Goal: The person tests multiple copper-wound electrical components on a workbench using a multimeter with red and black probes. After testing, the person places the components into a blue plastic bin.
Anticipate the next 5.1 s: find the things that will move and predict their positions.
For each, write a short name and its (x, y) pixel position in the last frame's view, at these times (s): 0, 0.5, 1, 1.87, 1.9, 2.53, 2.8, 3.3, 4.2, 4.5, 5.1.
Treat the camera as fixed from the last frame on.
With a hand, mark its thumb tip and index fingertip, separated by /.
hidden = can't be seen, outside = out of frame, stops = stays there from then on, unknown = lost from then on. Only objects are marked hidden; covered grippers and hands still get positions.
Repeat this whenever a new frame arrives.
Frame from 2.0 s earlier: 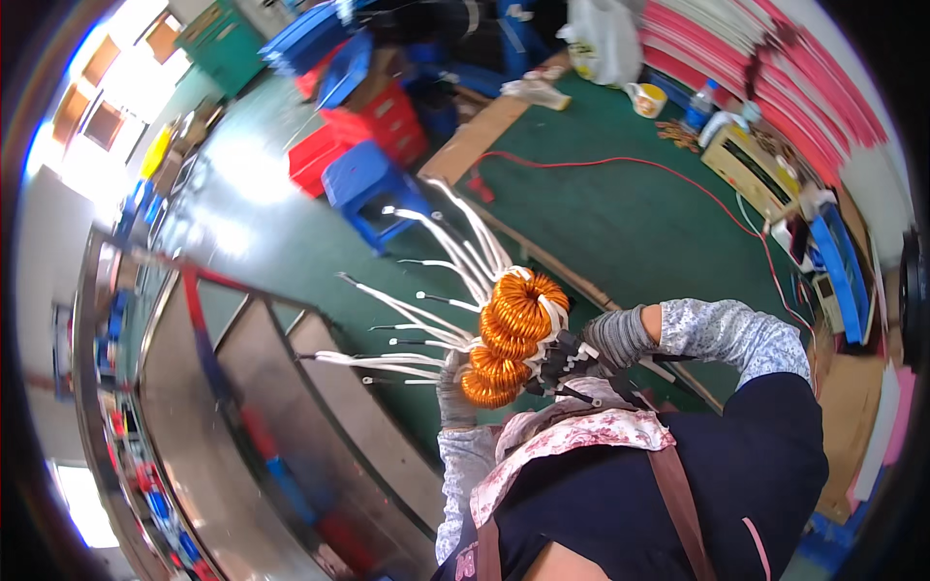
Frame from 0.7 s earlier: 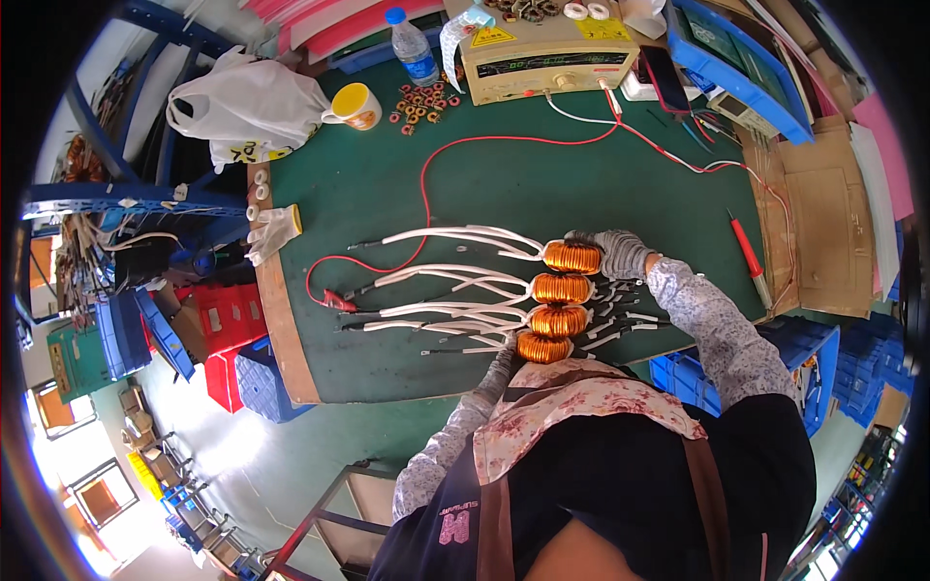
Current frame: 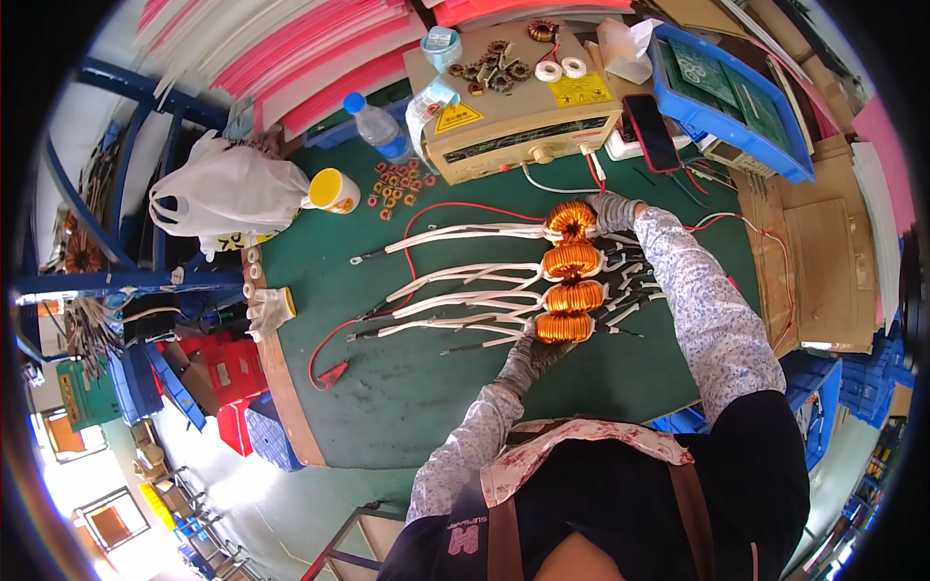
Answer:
bunch of four copper coils with white leads: (571, 276) (569, 270) (574, 262) (535, 269) stops
bunch of three copper coils with white leads: hidden hidden hidden outside outside outside outside outside (488, 559) (498, 513) (514, 376)
left hand: (531, 313)/(557, 312) (521, 322)/(550, 322) (523, 312)/(559, 312) (436, 487)/(426, 474) (437, 500)/(427, 489) outside outside outside (419, 559)/(421, 551) (415, 486)/(431, 468) (448, 384)/(451, 378)
right hand: (595, 231)/(582, 203) (598, 227)/(589, 195) (612, 243)/(620, 227) (505, 433)/(497, 428) (501, 436)/(493, 432) (503, 573)/(497, 571) outside outside (529, 537)/(521, 531) (552, 473)/(548, 455) (596, 316)/(600, 301)

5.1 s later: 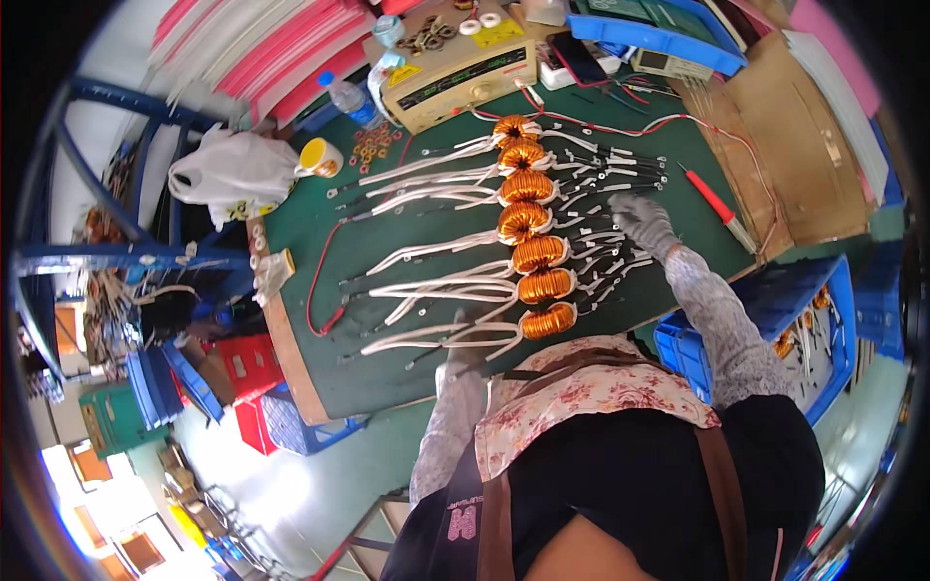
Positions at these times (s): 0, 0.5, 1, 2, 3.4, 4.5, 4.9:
left hand: (488, 317)/(496, 319) (462, 353)/(472, 361) (504, 350)/(500, 331) (510, 312)/(513, 304) (512, 316)/(510, 287) (515, 322)/(510, 291) (515, 324)/(510, 294)
right hand: (615, 222)/(616, 209) (616, 297)/(614, 295) (612, 294)/(608, 294) (625, 276)/(615, 249) (614, 275)/(619, 251) (629, 231)/(632, 218) (622, 183)/(613, 160)

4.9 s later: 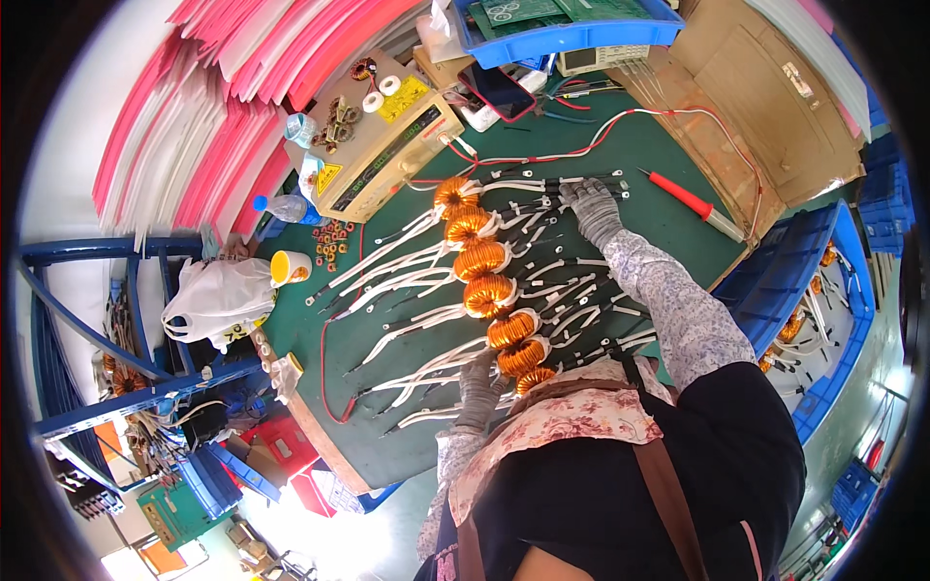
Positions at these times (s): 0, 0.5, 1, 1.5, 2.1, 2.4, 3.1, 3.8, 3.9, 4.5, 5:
long red test probe: (695, 203) (695, 203) (695, 203) (695, 203) (695, 203) (695, 203) (694, 192) (489, 426) (473, 443) (474, 432) (469, 432)
red alligator clip on a wire: (349, 408) (349, 408) (349, 408) (349, 408) (349, 408) (349, 408) (349, 408) (353, 394) (355, 395) (367, 416) (369, 409)
left hand: (507, 377)/(495, 350) (507, 376)/(496, 350) (501, 379)/(493, 349) (505, 378)/(493, 347) (485, 375)/(484, 347) (488, 377)/(481, 350) (407, 436)/(389, 418) (345, 397)/(335, 388) (354, 397)/(345, 388) (362, 416)/(360, 407) (373, 413)/(366, 400)
right hand: (580, 207)/(565, 185) (577, 207)/(565, 192) (589, 220)/(574, 196) (567, 187)/(553, 165) (604, 343)/(596, 318) (599, 316)/(589, 298) (720, 211)/(719, 201) (521, 464)/(523, 438) (501, 475)/(503, 449) (495, 466)/(500, 437) (490, 468)/(497, 437)

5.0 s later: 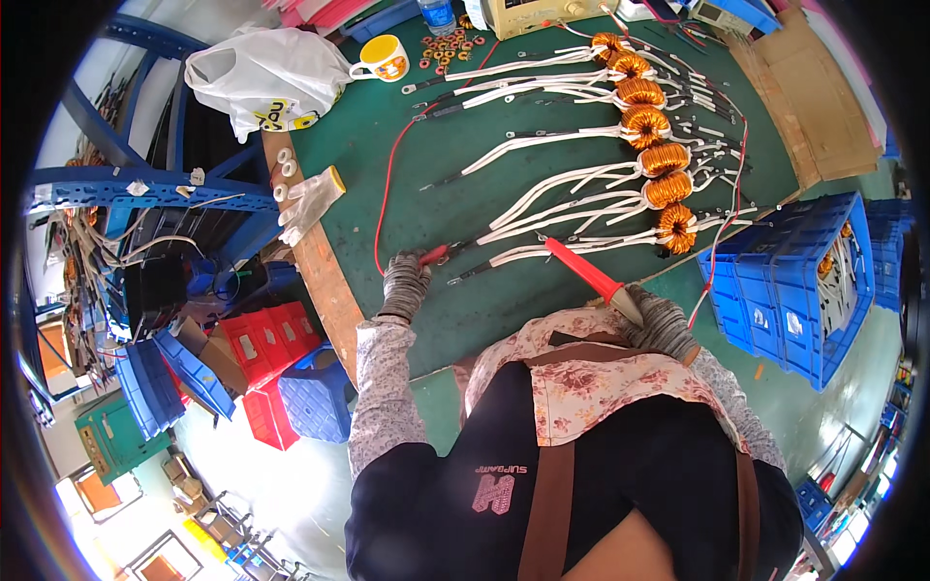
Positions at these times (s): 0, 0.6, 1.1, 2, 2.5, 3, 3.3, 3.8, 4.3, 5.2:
long red test probe: (597, 279) (598, 279) (598, 279) (603, 282) (628, 286) (628, 284) (629, 283) (628, 282) (625, 257) (624, 256)
red alligator clip on a wire: (433, 256) (428, 285) (430, 288) (425, 285) (421, 268) (424, 272) (424, 273) (424, 274) (434, 256) (437, 255)
left hand: (426, 271)/(420, 253) (424, 293)/(424, 277) (425, 295)/(425, 280) (426, 294)/(421, 279) (420, 277)/(414, 265) (424, 282)/(417, 269) (423, 283)/(417, 270) (424, 283)/(417, 270) (436, 264)/(429, 251) (436, 264)/(429, 251)
right hand: (626, 325)/(634, 285) (630, 324)/(634, 287) (632, 323)/(635, 287) (635, 327)/(640, 291) (655, 330)/(663, 298) (656, 329)/(664, 296) (657, 327)/(665, 294) (656, 325)/(663, 294) (650, 303)/(658, 274) (649, 303)/(657, 276)

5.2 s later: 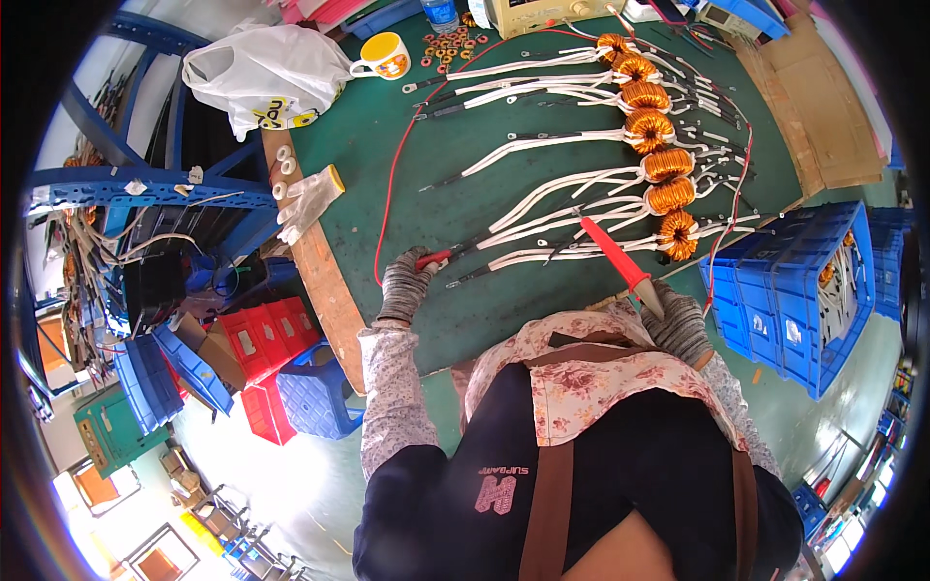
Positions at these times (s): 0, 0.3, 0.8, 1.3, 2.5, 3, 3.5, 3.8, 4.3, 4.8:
long red test probe: (623, 263) (623, 264) (601, 204) (589, 191) (594, 188) (573, 139) stops
red alligator clip on a wire: (434, 259) (432, 258) (410, 232) (410, 207) (405, 213) (402, 158) (405, 143) (408, 152) (412, 160) (415, 162)
left hand: (434, 266)/(427, 253) (433, 265)/(426, 252) (413, 240)/(407, 230) (412, 209)/(405, 201) (408, 216)/(403, 208) (403, 166)/(397, 155) (404, 151)/(401, 135) (406, 159)/(405, 145) (411, 167)/(409, 154) (413, 170)/(411, 156)
right hand: (648, 310)/(656, 282) (647, 311)/(656, 282) (630, 260)/(635, 239) (613, 238)/(622, 217) (622, 228)/(626, 215) (607, 182)/(608, 160) (597, 180)/(599, 159) (596, 181)/(600, 162) (596, 186)/(599, 165) (601, 179)/(605, 158)

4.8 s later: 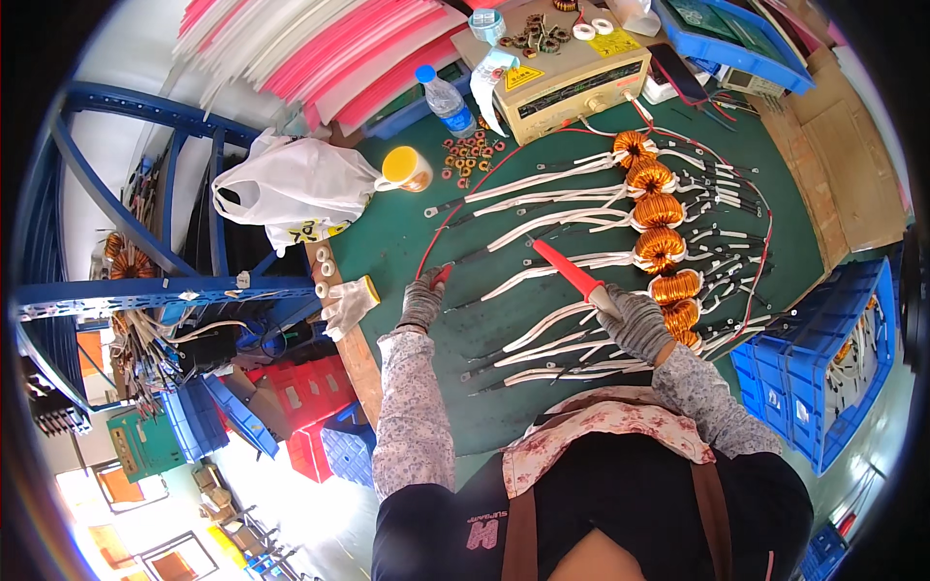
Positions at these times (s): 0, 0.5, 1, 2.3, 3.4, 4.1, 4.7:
long red test probe: (577, 277) (572, 245) (570, 247) (586, 201) (578, 206) (588, 211) (855, 248)
red alligator clip on a wire: (442, 275) (436, 241) (439, 247) (425, 228) (425, 233) (431, 240) (428, 247)
left hand: (440, 284)/(438, 268) (435, 251)/(433, 236) (439, 256)/(437, 243) (426, 240)/(421, 225) (424, 240)/(421, 231) (428, 248)/(425, 238) (423, 252)/(421, 245)
right hand: (603, 315)/(611, 288) (598, 280)/(606, 258) (597, 280)/(606, 261) (604, 234)/(611, 221) (599, 239)/(606, 227) (602, 240)/(606, 239) (850, 284)/(856, 283)

